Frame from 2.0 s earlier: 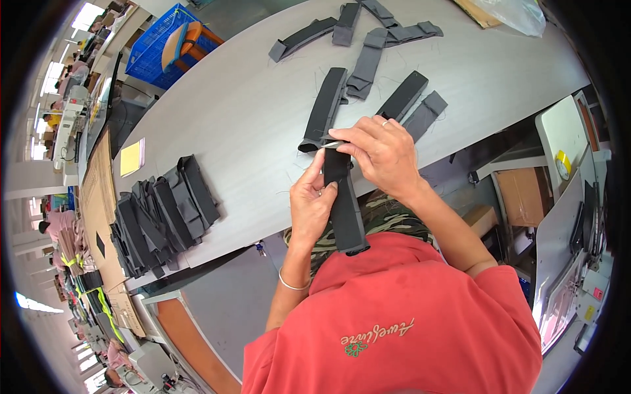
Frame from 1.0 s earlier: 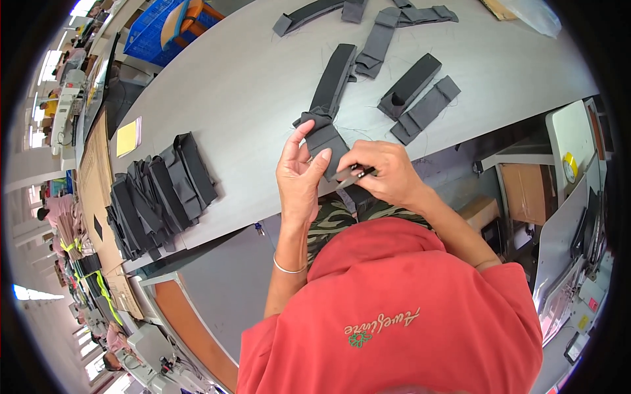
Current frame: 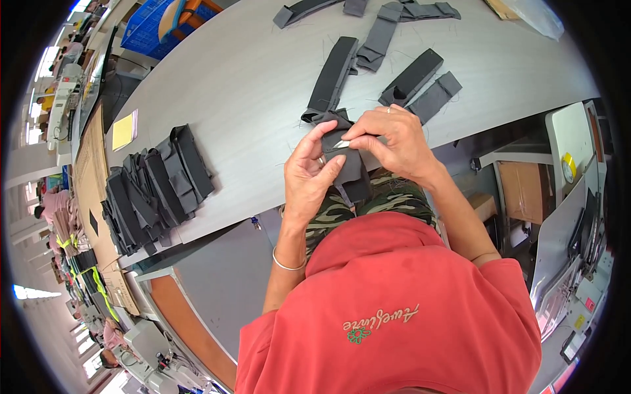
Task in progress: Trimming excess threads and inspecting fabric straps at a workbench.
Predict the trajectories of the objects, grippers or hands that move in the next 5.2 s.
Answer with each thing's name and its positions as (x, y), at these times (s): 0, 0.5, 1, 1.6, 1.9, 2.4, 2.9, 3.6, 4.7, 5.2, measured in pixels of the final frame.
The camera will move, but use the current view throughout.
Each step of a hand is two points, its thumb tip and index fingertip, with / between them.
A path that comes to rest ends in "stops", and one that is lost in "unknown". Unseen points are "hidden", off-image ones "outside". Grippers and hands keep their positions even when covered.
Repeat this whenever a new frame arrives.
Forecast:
thread snips with yellow ribbon: (345, 144) (375, 133) (367, 138) (370, 129) (357, 131) (368, 127) (367, 124) (349, 133) (360, 138) (361, 140)
left hand: (344, 157)/(330, 120) (333, 153)/(319, 118) (335, 154)/(325, 119) (346, 163)/(323, 110) (333, 158)/(325, 118) (326, 147)/(331, 141) (321, 141)/(330, 140) (329, 143)/(334, 143) (325, 146)/(330, 147) (326, 147)/(331, 146)
right hand: (354, 141)/(354, 136) (368, 136)/(366, 129) (370, 136)/(371, 132) (365, 131)/(361, 121) (357, 133)/(348, 121) (343, 140)/(345, 144) (362, 138)/(353, 117) (363, 132)/(349, 122) (379, 134)/(365, 132) (384, 133)/(365, 131)

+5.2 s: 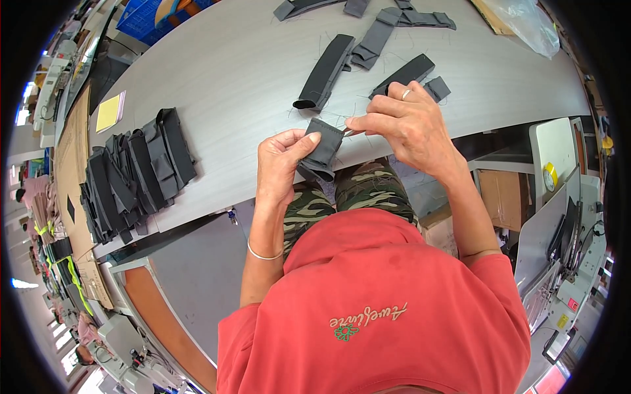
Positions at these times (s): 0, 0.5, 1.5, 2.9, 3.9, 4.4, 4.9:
gray fabric strap: (322, 150) (322, 150) (307, 125) (313, 133) (307, 133) stops
thread snips with yellow ribbon: (352, 131) (350, 133) (362, 138) (339, 148) (350, 157) (344, 160) (347, 134)
left hand: (315, 136)/(320, 136) (316, 137)/(321, 138) (311, 143)/(296, 140) (314, 151)/(313, 141) (302, 147)/(276, 125) (299, 142)/(300, 132) (314, 148)/(309, 135)
right hand: (375, 126)/(356, 122) (377, 127)/(358, 127) (362, 142)/(354, 133) (344, 149)/(335, 143) (334, 166)/(331, 159) (338, 166)/(328, 156) (343, 138)/(338, 128)

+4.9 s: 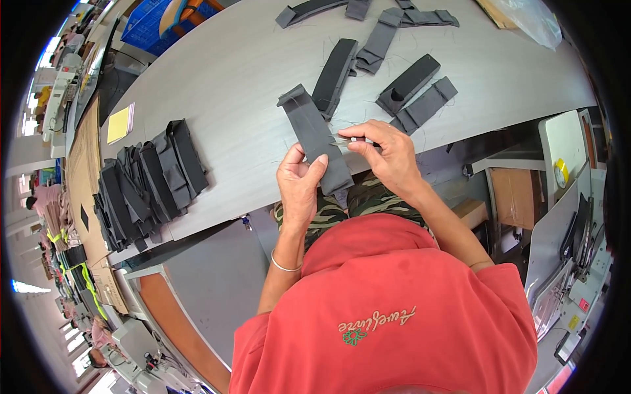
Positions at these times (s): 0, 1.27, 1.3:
thread snips with yellow ribbon: (355, 141) (364, 125) (362, 123)
left hand: (322, 156)/(317, 143) (334, 167)/(333, 153) (335, 167)/(333, 155)
right hand: (351, 145)/(346, 136) (348, 136)/(346, 122) (347, 133)/(345, 117)

